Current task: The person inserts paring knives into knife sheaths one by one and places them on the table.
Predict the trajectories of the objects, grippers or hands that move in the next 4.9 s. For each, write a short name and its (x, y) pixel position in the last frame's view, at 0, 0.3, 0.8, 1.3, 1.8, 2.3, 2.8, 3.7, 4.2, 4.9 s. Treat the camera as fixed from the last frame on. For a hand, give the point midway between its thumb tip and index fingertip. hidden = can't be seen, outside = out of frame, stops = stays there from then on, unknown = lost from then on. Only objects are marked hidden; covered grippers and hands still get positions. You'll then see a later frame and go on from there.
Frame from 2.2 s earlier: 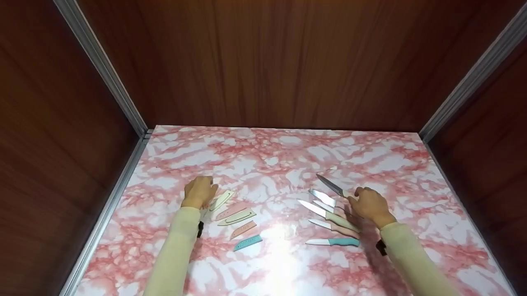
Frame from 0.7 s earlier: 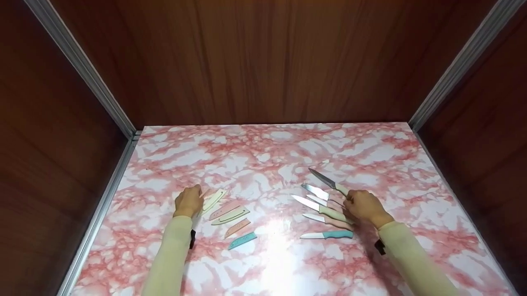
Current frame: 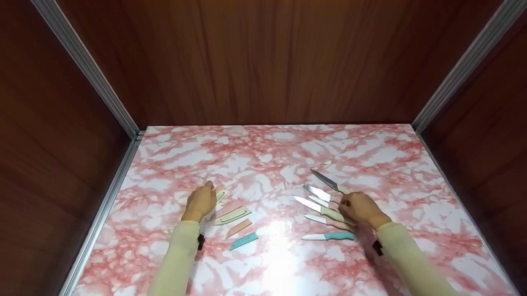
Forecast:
small pink knife sheath: (209, 184) (221, 185) (240, 194) (245, 195) (250, 196) (262, 196) (272, 195) (275, 196) stops
small pink paring knife: (329, 205) (329, 205) (329, 204) (330, 203) (330, 198) (329, 196) (322, 192) (308, 196) (307, 196) (304, 198)
left hand: (220, 188) (230, 189) (244, 193) (246, 194) (252, 195) (263, 195) (272, 194) (276, 195) stops
right hand: (343, 203) (341, 204) (340, 207) (340, 205) (338, 206) (337, 195) (327, 191) (317, 195) (313, 195) (311, 197)

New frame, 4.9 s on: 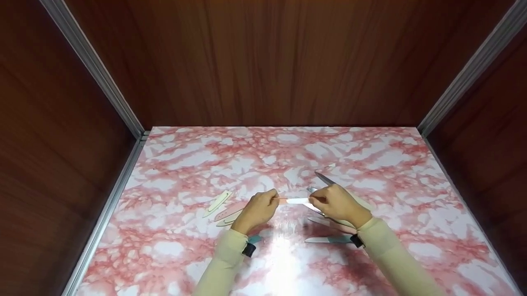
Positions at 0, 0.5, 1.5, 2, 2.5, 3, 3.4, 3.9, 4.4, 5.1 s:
small pink paring knife: (308, 201) (307, 202) (303, 202) (302, 203) (300, 203) stops
right hand: (315, 199) (314, 199) (312, 200) (311, 201) (311, 202) (310, 202) (311, 202) (309, 203) (308, 203) (304, 202)

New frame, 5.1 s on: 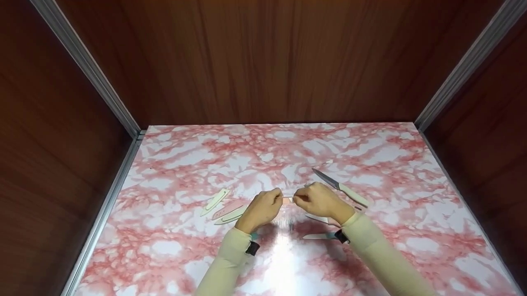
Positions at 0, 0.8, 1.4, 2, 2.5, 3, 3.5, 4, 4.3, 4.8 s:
small pink knife sheath: (286, 201) (283, 188) (288, 168) (287, 158) (285, 156) stops
small pink paring knife: (293, 200) (298, 190) (300, 174) (295, 165) (291, 164) (287, 164) stops
left hand: (285, 198) (264, 199) (242, 205) (235, 208) (233, 207) (234, 207) (231, 208) (227, 202) (226, 200) (224, 197)
right hand: (301, 199) (305, 189) (308, 175) (303, 167) (299, 165) (291, 170) (285, 171) (296, 172) (308, 182) (330, 194)

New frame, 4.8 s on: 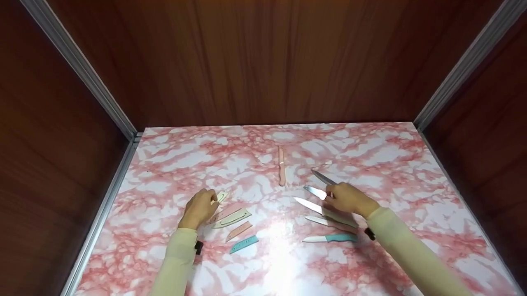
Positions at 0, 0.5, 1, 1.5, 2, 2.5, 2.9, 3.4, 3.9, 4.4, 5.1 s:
cream knife sheath: (219, 198) (219, 198) (218, 198) (217, 195) (224, 189) (238, 190) (244, 195) (245, 197) (260, 194) (266, 196) (271, 196)
cream-handled paring knife: (324, 211) (324, 211) (324, 211) (324, 211) (324, 211) (330, 212) (331, 212) (330, 200) (325, 197) (322, 199) (316, 198)
left hand: (222, 200) (222, 194) (221, 198) (221, 197) (228, 186) (239, 193) (245, 197) (247, 199) (261, 195) (266, 197) (272, 198)
right hand: (330, 196) (340, 203) (343, 206) (343, 208) (340, 210) (340, 216) (340, 214) (338, 202) (337, 194) (330, 196) (327, 196)

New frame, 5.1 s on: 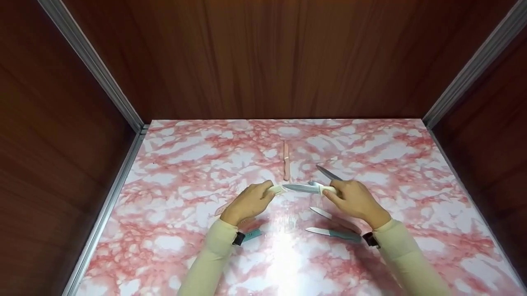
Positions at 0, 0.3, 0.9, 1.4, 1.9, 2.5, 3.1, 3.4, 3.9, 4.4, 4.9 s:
cream knife sheath: (275, 190) (275, 191) (276, 194) (277, 199) (279, 199) (279, 199) (282, 200) stops
cream-handled paring knife: (321, 190) (320, 191) (318, 193) (314, 196) (314, 198) (312, 198) (309, 199) stops
left hand: (277, 192) (277, 193) (278, 196) (278, 198) (281, 199) stops
right hand: (332, 192) (331, 193) (331, 194) (325, 196) (325, 198) (323, 197) (321, 199) stops

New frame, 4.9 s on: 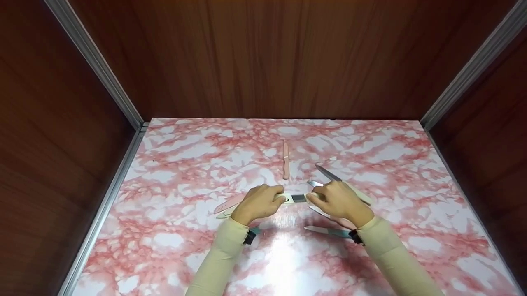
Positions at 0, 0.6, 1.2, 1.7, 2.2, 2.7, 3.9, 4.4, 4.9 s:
cream knife sheath: (285, 198) (287, 198) (288, 198) (290, 197) (291, 197) (292, 197) (289, 195) (292, 194) (296, 183)
cream-handled paring knife: (306, 197) (307, 197) (305, 197) (305, 198) (304, 197) (303, 196) (306, 194) (313, 193) (319, 185)
left hand: (285, 197) (287, 197) (288, 197) (289, 196) (290, 196) (292, 196) (286, 195) (278, 193) (263, 192)
right hand: (317, 196) (318, 196) (316, 196) (314, 196) (314, 196) (314, 196) (316, 194) (323, 192) (328, 186)

